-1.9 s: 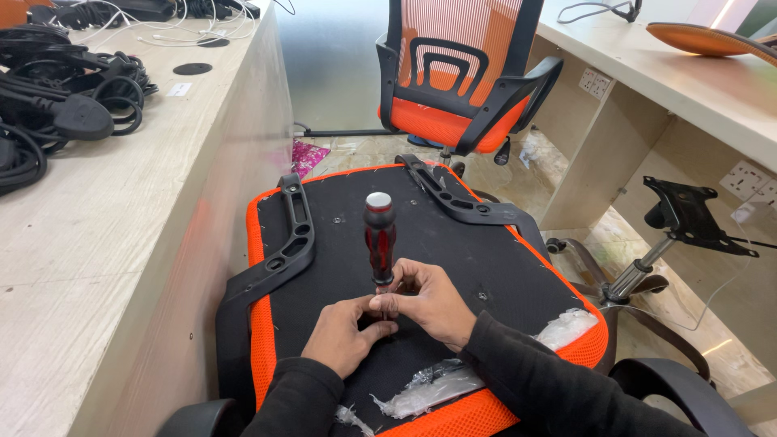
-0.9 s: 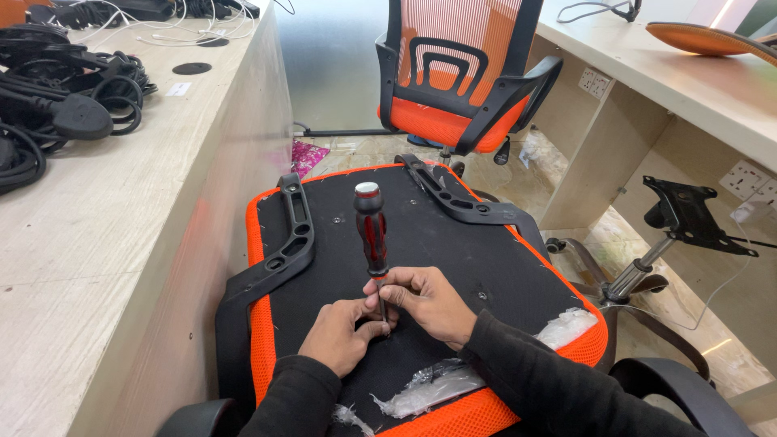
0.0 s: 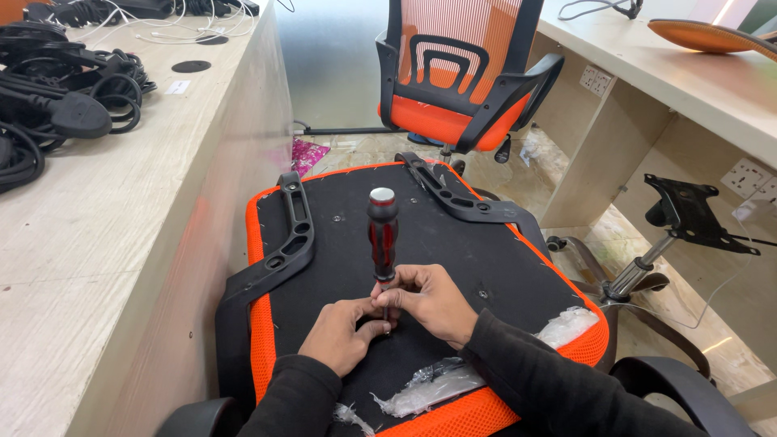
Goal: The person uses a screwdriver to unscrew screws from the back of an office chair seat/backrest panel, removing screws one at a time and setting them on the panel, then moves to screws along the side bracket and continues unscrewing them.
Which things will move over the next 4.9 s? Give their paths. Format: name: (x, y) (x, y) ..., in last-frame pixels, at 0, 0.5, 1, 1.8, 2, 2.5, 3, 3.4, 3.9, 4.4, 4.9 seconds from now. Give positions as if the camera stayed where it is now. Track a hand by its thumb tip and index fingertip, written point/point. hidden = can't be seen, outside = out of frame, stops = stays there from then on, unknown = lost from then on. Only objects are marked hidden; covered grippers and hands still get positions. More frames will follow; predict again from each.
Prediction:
red and black screwdriver: (384, 248) (373, 257) (379, 251) (387, 248) (381, 251) (384, 255) (387, 246) (384, 250) (389, 250) (374, 269) (383, 250)

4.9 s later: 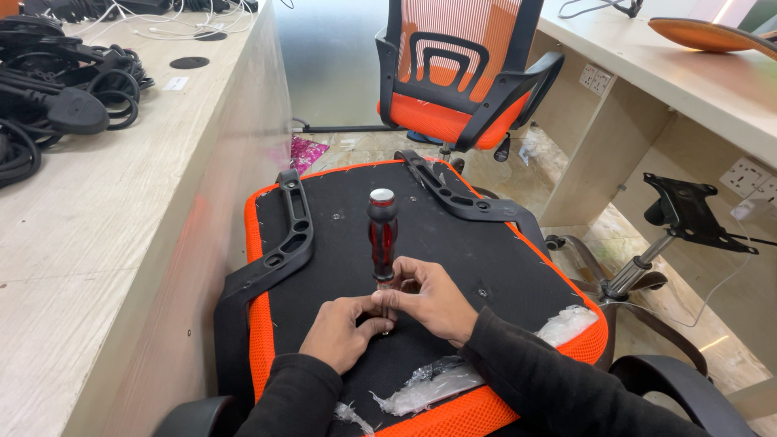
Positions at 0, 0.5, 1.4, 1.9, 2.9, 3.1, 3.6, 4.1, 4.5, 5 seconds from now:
red and black screwdriver: (382, 248) (386, 251) (388, 253) (372, 256) (457, 195) (442, 200) (416, 207) (415, 198) (450, 172) (453, 192)
left hand: (386, 323)/(389, 321) (385, 322)/(391, 320) (390, 327)/(388, 322) (383, 326)/(386, 324) (416, 299)/(417, 274) (414, 290)/(420, 285) (373, 271)/(391, 258) (342, 250)/(348, 230) (331, 237)/(283, 224) (326, 244)/(289, 250)
right hand: (377, 295)/(385, 294) (377, 302)/(377, 296) (380, 303)/(383, 297) (383, 296)/(368, 294) (448, 225)/(439, 231) (437, 230)/(429, 237) (418, 239)/(411, 244) (428, 222)/(422, 238) (461, 198)/(477, 193) (459, 222)/(486, 217)

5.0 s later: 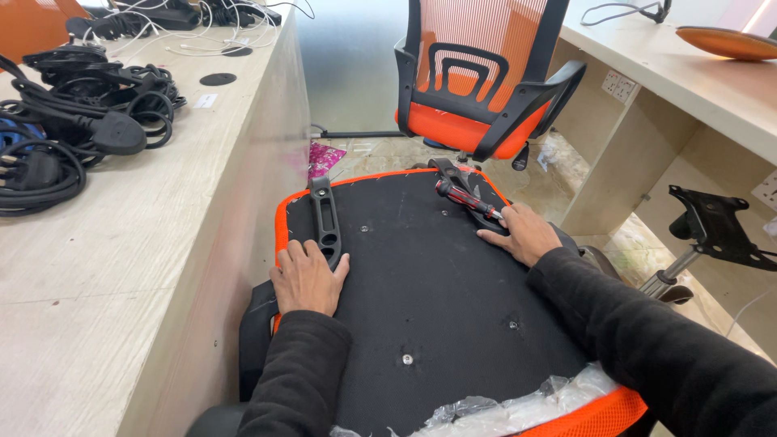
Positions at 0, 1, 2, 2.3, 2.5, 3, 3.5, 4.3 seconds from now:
red and black screwdriver: (474, 203) (493, 218) (401, 167) (389, 179) (371, 173) (371, 167) (383, 163) (378, 159)
orange chair seat with black underside and armrests: (431, 291) (446, 307) (440, 296) stops
left hand: (346, 256)/(310, 261) (357, 266)/(327, 267) (365, 237)/(361, 230) (357, 234)/(356, 230) (355, 236)/(355, 234) (355, 253)/(352, 234) (362, 247)/(365, 237) (367, 232)/(366, 232)
right hand: (480, 233)/(508, 228) (500, 242)/(529, 249) (387, 205)/(386, 202) (370, 212)/(367, 209) (367, 214)/(365, 210) (366, 220)/(363, 213) (373, 215)/(371, 212) (377, 211)/(372, 207)

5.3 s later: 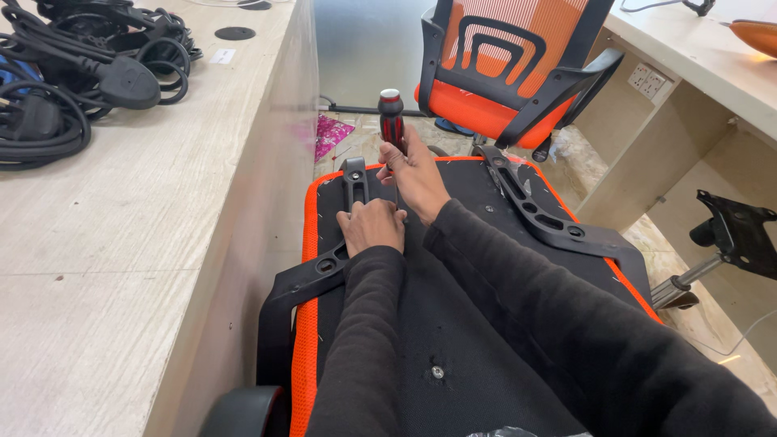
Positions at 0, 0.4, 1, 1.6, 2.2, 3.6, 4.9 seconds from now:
right hand: (384, 143)/(383, 138) (396, 145)/(383, 147) (391, 144)/(379, 149) (387, 149)/(384, 138) (383, 168)/(383, 159) (398, 163)/(384, 159) (385, 188)/(381, 189)

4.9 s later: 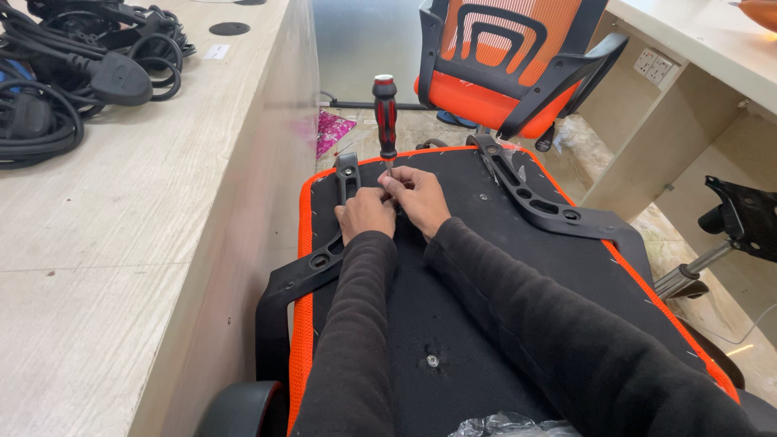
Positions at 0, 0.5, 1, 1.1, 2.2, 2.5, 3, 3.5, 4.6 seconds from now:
red and black screwdriver: (386, 129) (379, 126) (393, 124) (406, 124) (398, 124) (403, 124) (393, 128) (383, 128) (391, 127)

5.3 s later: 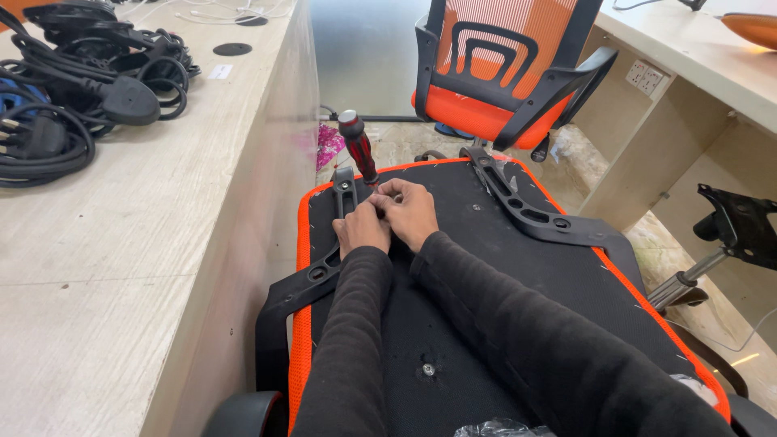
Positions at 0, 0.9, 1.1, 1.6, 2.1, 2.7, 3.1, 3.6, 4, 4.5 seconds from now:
red and black screwdriver: (363, 158) (381, 145) (373, 148) (384, 145) (379, 147) (391, 143) (384, 139) (379, 140) (378, 143) (322, 136)
left hand: (382, 211)/(378, 215) (386, 216)/(378, 212) (386, 219)/(375, 208) (385, 210)/(383, 217) (385, 208)/(382, 210) (385, 210)/(383, 212) (387, 210)/(383, 210) (386, 209)/(381, 209) (389, 213)/(382, 214) (362, 188)/(367, 202)
right hand: (375, 198)/(378, 198) (376, 186)/(377, 185) (371, 188)/(377, 188) (375, 185)/(378, 184) (375, 189)/(376, 186) (379, 189)/(383, 185) (379, 184)/(374, 185) (380, 184)/(369, 185) (383, 187)/(380, 184) (377, 217)/(372, 206)

